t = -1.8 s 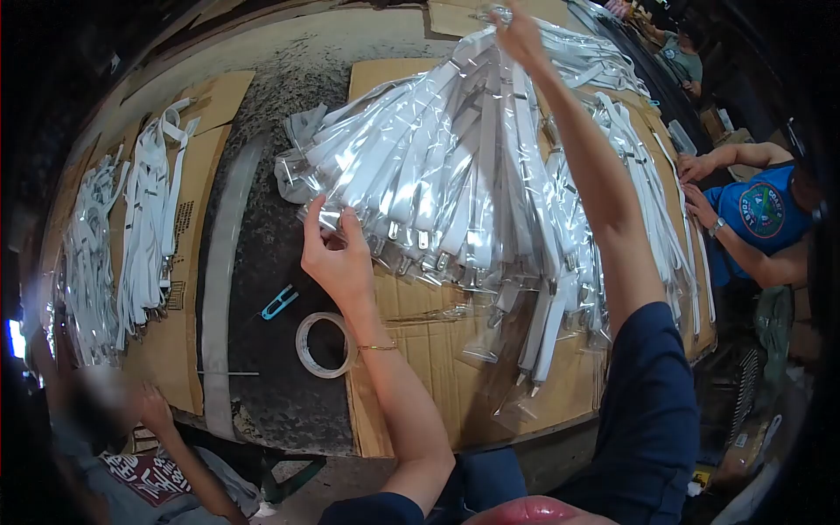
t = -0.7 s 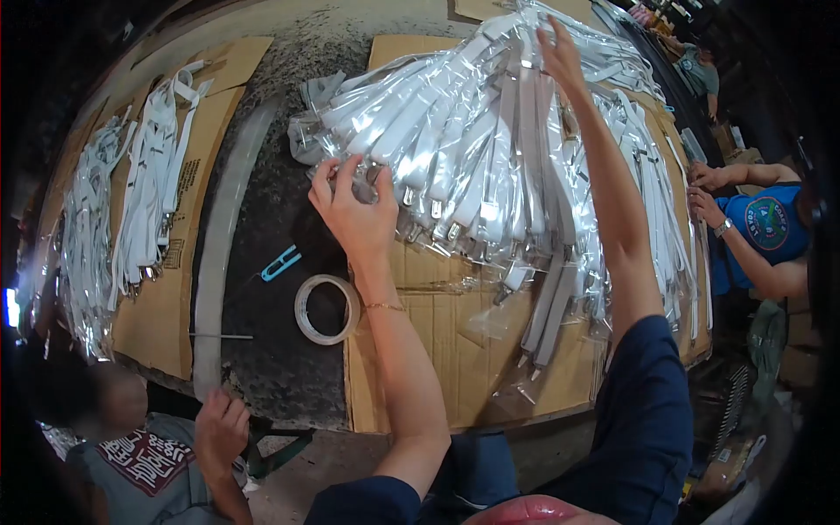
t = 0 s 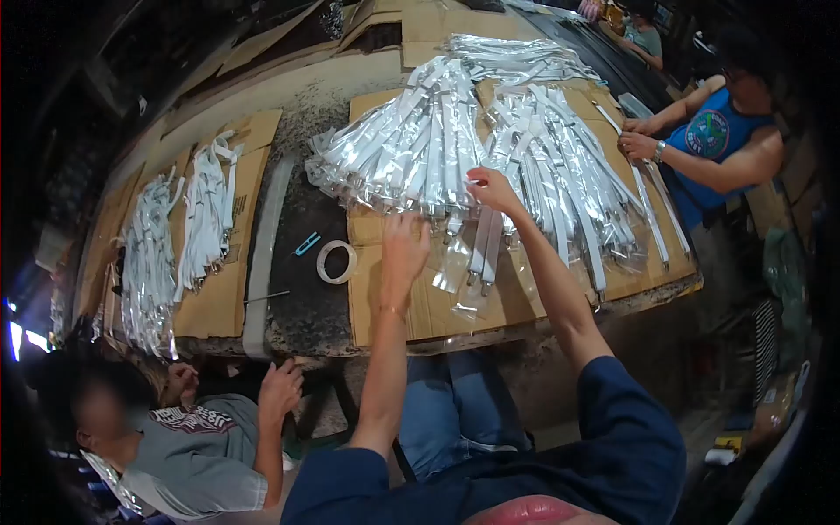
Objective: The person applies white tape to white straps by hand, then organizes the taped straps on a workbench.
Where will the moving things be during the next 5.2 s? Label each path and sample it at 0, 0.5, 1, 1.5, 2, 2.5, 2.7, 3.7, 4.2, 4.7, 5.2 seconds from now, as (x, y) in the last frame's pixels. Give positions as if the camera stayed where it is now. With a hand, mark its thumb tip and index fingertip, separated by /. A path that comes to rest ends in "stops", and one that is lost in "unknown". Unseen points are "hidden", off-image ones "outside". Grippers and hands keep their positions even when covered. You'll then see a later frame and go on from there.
white Y-shaped strap in plastic sleeves: (445, 76) (451, 79) (445, 78) (445, 85) (425, 79) (420, 91) (420, 98) (431, 95) (444, 106) (442, 101) (436, 88)
left hand: (425, 225)/(420, 218) (431, 267)/(423, 260) (429, 264)/(421, 258) (389, 153)/(384, 149) (374, 157)/(365, 152) (363, 162)/(354, 158) stops
right hand: (469, 187)/(469, 173) (475, 153)/(483, 144) (455, 151)/(460, 153) (457, 72)/(468, 81) (439, 40)/(438, 40) (419, 73)/(422, 63) (420, 82)/(425, 73) (436, 57)/(441, 37) (461, 139)/(472, 142) (451, 128)/(455, 127) (443, 122)/(457, 130)

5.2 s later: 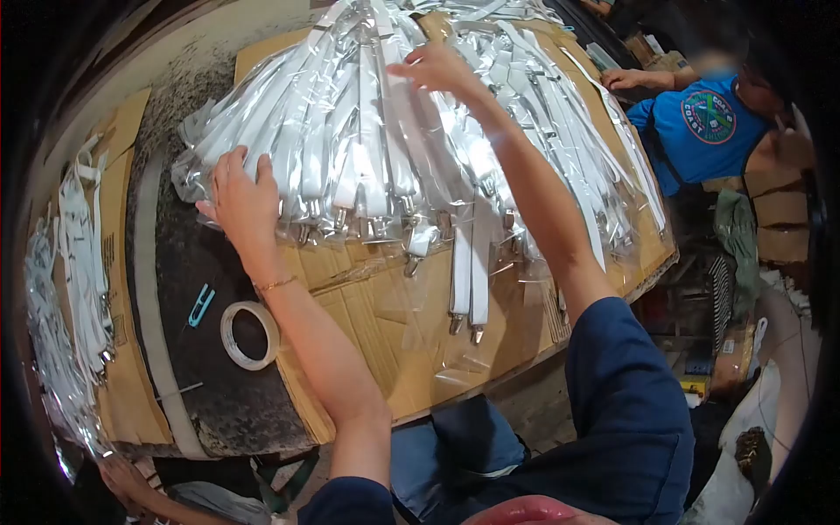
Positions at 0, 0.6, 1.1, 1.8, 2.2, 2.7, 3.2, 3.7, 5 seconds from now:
roll of white tape: (249, 335) (249, 335) (249, 335) (249, 335) (249, 335) (249, 335) (249, 335) (249, 335) outside
white Y-shaped strap in plastic sleeves: (505, 138) (538, 136) (539, 110) (544, 98) (703, 153) hidden (564, 289) (372, 144) (408, 476)
left hand: (260, 157)/(239, 148) (359, 105)/(349, 96) (498, 190)/(492, 182) (503, 191)/(500, 176) (591, 199)/(592, 138) (795, 387)/(798, 336) (468, 485)/(458, 455) (329, 436)/(308, 430) outside
right hand: (386, 70)/(406, 82) (530, 107)/(537, 104) (505, 83)/(522, 90) (544, 89)/(547, 75) (681, 130)/(686, 115) (811, 286)/(813, 242) (442, 66)/(442, 54) (345, 115)/(381, 76) (401, 522)/(395, 513)

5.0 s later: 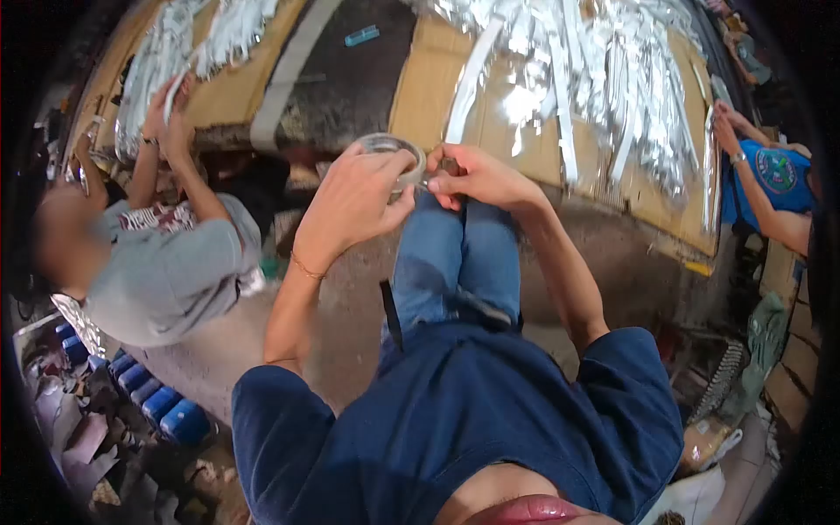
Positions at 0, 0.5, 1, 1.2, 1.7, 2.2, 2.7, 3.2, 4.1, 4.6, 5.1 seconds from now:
roll of white tape: (391, 163) (443, 331) (438, 356) (447, 351) (457, 335) (446, 211) (447, 203) (446, 201) (440, 205) hidden hidden
left hand: (406, 188)/(406, 168) (448, 341)/(451, 324) (446, 344)/(449, 337) (465, 336)/(453, 319) (480, 336)/(475, 309) (468, 217)/(448, 211) (462, 206)/(447, 202) (463, 204)/(443, 201) (457, 205)/(440, 202) (467, 211)/(449, 206) (464, 212)/(448, 211)
right hand: (430, 184)/(429, 178) (496, 301)/(481, 314) (474, 336)/(472, 329) (477, 336)/(474, 332) (489, 306)/(487, 302) (479, 215)/(475, 215) (476, 205)/(476, 207) (478, 203)/(477, 203) (473, 199)/(468, 199) (481, 211)/(482, 210) (475, 212)/(478, 212)

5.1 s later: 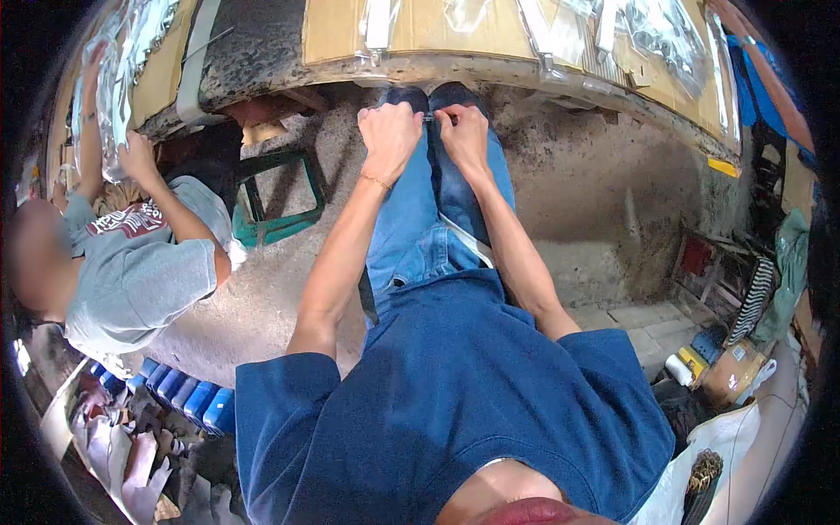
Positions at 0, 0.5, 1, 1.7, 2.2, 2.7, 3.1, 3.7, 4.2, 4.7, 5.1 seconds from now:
roll of white tape: hidden hidden hidden hidden hidden hidden (293, 68) (276, 23) outside stops
left hand: (421, 115)/(403, 119) (419, 109)/(399, 109) (417, 114)/(399, 114) (419, 116)/(400, 118) (404, 103)/(398, 102) (408, 146)/(405, 145) (316, 52)/(293, 58) outside outside outside unknown
right hand: (438, 113)/(442, 113) (437, 108)/(442, 108) (437, 111)/(443, 111) (437, 113)/(441, 112) (454, 103)/(456, 100) (417, 147)/(443, 97) (332, 46)/outside outside outside outside outside

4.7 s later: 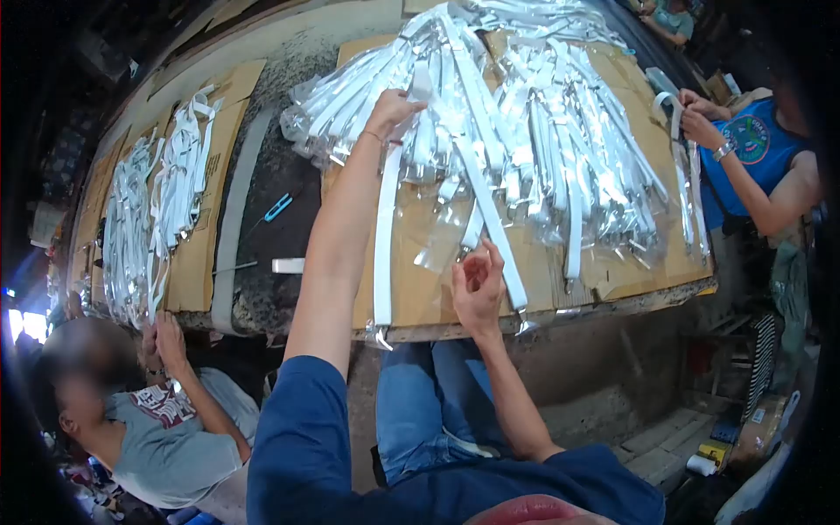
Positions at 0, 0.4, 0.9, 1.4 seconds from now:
white Y-shaped strap in plastic sleeves: (420, 112) (428, 96) (478, 225) (501, 511)
left hand: (423, 100)/(407, 97) (436, 80)/(430, 83) (497, 231)/(455, 152) outside/(464, 504)
right hand: (457, 268)/(485, 239) (472, 260)/(504, 229) (505, 197)/(592, 81) outside/(639, 437)

